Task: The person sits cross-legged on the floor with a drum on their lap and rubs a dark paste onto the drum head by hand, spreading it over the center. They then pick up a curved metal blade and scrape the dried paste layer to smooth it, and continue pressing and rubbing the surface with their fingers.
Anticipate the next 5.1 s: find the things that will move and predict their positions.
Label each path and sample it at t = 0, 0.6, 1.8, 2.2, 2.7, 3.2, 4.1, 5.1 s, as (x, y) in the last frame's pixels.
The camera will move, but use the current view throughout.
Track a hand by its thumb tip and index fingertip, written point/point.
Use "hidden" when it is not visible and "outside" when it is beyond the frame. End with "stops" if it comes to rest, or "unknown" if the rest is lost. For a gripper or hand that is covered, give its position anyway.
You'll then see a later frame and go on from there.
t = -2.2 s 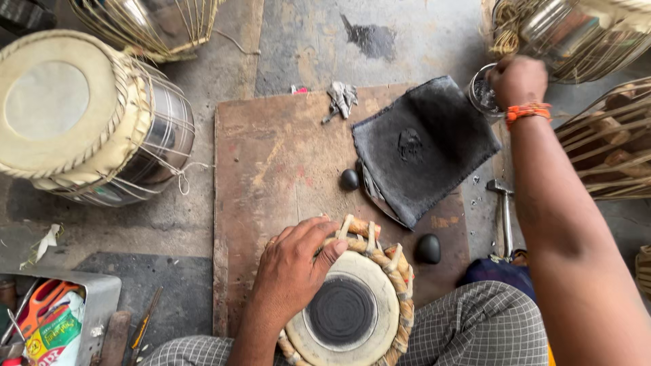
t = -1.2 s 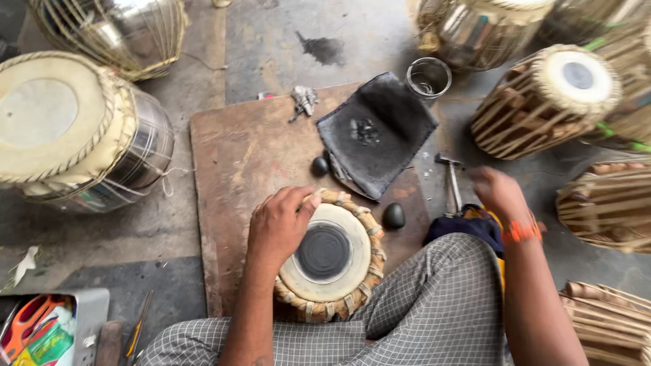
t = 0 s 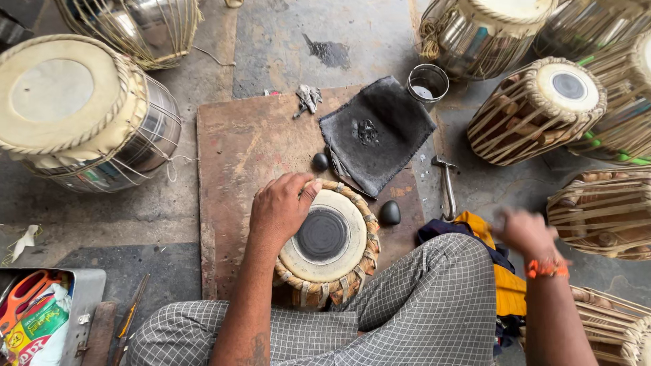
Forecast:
small tabla drum with black center and braided rim: (321, 240) (328, 246) stops
left hand: (319, 184)/(309, 179) (323, 193)/(316, 188) (324, 196)/(315, 189) stops
right hand: (485, 225)/(496, 213) (365, 164)/(379, 125) (360, 168)/(371, 141) (363, 167)/(375, 139) (359, 169)/(376, 149) (361, 166)/(371, 137) stops

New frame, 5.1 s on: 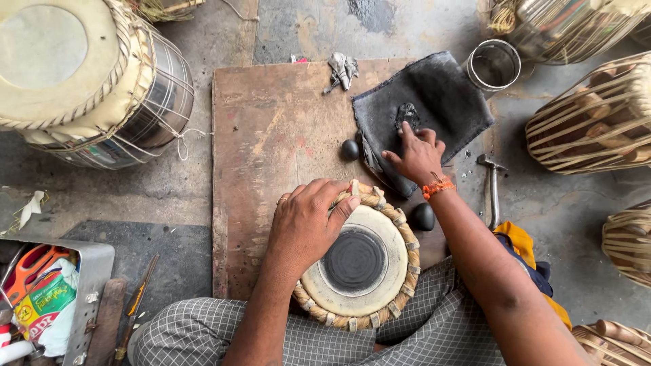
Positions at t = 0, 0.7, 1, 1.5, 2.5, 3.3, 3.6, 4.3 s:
small tabla drum with black center and braided rim: (354, 258) (355, 259) (356, 259) (356, 254) (354, 253) (354, 253) (356, 250) (358, 246)
left hand: (356, 199)/(345, 186) (355, 202)/(344, 188) (358, 201)/(346, 188) (354, 194)/(338, 191) (308, 237)/(295, 209) (398, 333)/(371, 262) (382, 321)/(364, 250) (377, 296)/(359, 236)
right hand: (385, 155)/(408, 120) (388, 158)/(414, 120) (387, 150)/(415, 111) (400, 146)/(416, 115) (407, 144)/(406, 118) (435, 130)/(440, 98) (455, 146)/(469, 111) (464, 177)/(474, 142)

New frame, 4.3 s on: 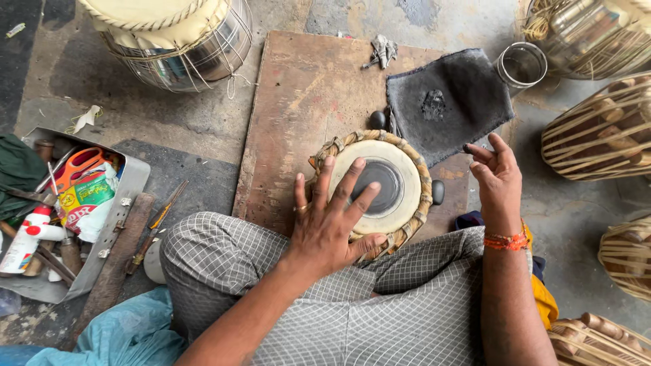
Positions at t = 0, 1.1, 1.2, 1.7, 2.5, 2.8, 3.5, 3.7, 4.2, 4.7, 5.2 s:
small tabla drum with black center and braided rim: (372, 193) (373, 203) (373, 202) (371, 197) (371, 190) (370, 186) (379, 210) (379, 208) stops
left hand: (382, 240)/(375, 185) (368, 141)/(365, 140) (373, 150)/(359, 127) (391, 185)/(373, 145) (411, 201)/(378, 126) (400, 357)/(415, 333) (390, 152)/(396, 145) (388, 150)/(394, 145) (388, 149)/(392, 144) (390, 150)/(388, 152) (390, 147)/(386, 151)
right hand: (476, 166)/(491, 137) (396, 254)/(418, 185) (389, 261)/(410, 187) (435, 237)/(478, 171) (492, 255)/(535, 202) (470, 243)/(508, 189) (372, 275)/(389, 191) (368, 274)/(386, 191) (361, 284)/(378, 198) (359, 271)/(387, 192) (352, 270)/(378, 196)

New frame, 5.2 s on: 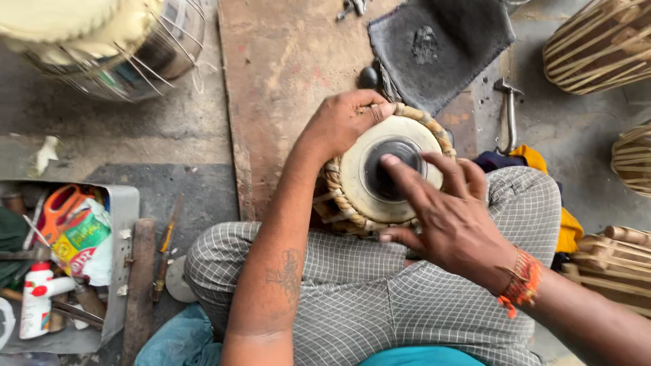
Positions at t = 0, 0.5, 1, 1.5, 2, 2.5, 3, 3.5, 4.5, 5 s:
small tabla drum with black center and braided rim: (392, 171) (385, 170) (390, 179) (391, 183) (392, 183) (389, 183) (394, 181) (393, 178) (401, 185) (397, 185)
left hand: (394, 110)/(388, 113) (373, 105)/(340, 93) (397, 123)/(395, 115) (401, 122)/(394, 118) (399, 119)/(393, 117) (398, 120)/(391, 118) (400, 117)/(393, 115) (398, 113)/(390, 114) (404, 122)/(404, 114) (405, 120)/(405, 115)
right hand: (386, 249)/(396, 168) (403, 187)/(426, 132) (423, 253)/(428, 163) (396, 264)/(397, 176) (399, 263)/(404, 175) (392, 261)/(397, 171) (394, 260)/(404, 170) (389, 258)/(395, 171) (409, 269)/(408, 175) (399, 271)/(400, 180)

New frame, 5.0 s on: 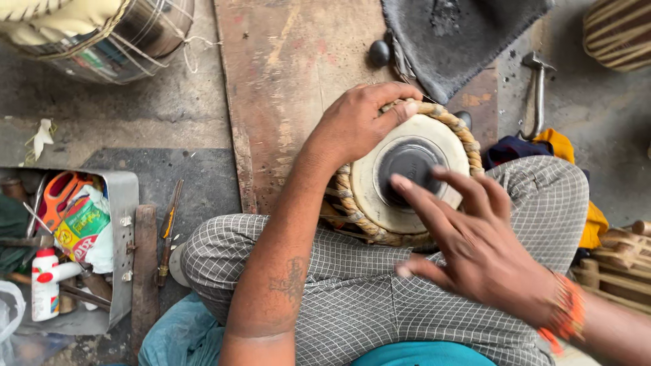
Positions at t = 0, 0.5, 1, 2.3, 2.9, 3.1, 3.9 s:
left hand: (418, 106)/(418, 98) (405, 103)/(394, 100) (411, 108)/(416, 97) (406, 97)/(412, 84) (411, 95)/(414, 90) (412, 95)/(414, 89) (389, 95)/(369, 99)
right hand: (404, 274)/(409, 175) (414, 241)/(430, 153) (408, 269)/(408, 170) (413, 265)/(416, 169) (403, 265)/(406, 167) (405, 256)/(415, 156) (407, 242)/(428, 151)

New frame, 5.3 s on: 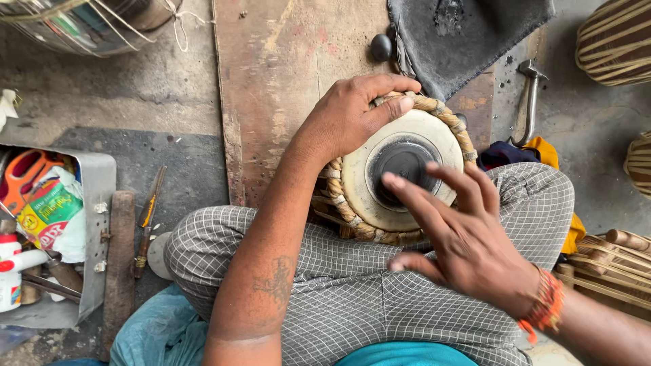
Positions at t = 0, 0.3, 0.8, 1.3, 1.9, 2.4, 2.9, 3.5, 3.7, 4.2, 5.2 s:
left hand: (413, 105)/(416, 90) (413, 104)/(415, 89) (421, 100)/(404, 69) (416, 105)/(418, 89) (411, 103)/(406, 97) (413, 103)/(417, 85) (417, 104)/(414, 96) (406, 98)/(394, 98) (421, 94)/(398, 75) (419, 112)/(418, 95) (419, 110)/(417, 96)
right hand: (398, 268)/(402, 172) (401, 268)/(407, 171) (412, 267)/(421, 176) (404, 262)/(415, 164) (402, 266)/(409, 171) (405, 275)/(411, 179) (397, 275)/(403, 177) (400, 251)/(420, 162) (412, 257)/(433, 168) (402, 270)/(406, 181) (394, 274)/(397, 183)

